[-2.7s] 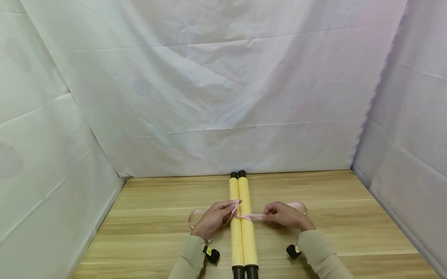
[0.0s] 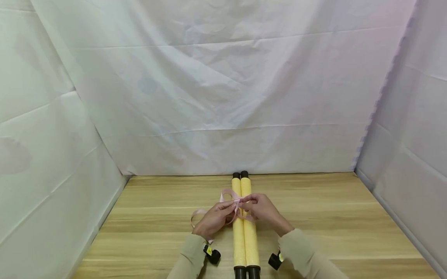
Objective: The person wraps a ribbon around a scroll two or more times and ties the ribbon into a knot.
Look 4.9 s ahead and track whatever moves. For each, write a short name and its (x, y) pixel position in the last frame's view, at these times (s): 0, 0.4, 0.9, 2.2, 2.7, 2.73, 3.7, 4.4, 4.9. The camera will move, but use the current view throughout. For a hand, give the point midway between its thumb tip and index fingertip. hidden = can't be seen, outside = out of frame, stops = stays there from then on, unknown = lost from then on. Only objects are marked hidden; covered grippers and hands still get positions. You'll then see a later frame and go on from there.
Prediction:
left hand: (239, 207) (239, 207) (238, 207) (238, 208) (233, 205) (232, 204) (232, 208) (254, 246) (252, 236)

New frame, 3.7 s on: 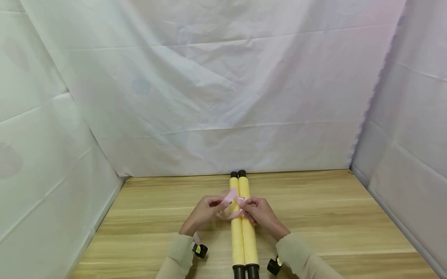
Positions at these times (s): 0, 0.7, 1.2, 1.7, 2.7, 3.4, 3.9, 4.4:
pink ribbon: (235, 201) (237, 211) (240, 208) (239, 209) (238, 215) (242, 215) stops
left hand: (229, 207) (251, 245) (249, 235) (242, 207) (239, 206) (236, 206) (238, 206) (243, 213)
right hand: (242, 209) (242, 209) (241, 211) (240, 210) (244, 230) (265, 225) (250, 223) (246, 219)

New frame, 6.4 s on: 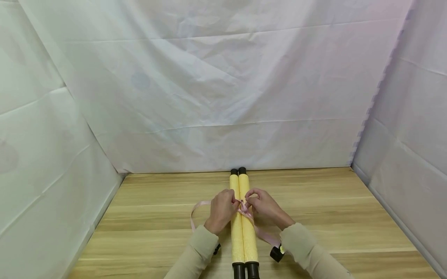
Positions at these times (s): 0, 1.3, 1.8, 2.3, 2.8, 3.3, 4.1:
left hand: (236, 204) (238, 207) (238, 204) (233, 199) (229, 200) (226, 203) (222, 205)
right hand: (246, 201) (248, 204) (248, 204) (250, 202) (260, 204) (264, 205) (268, 209)

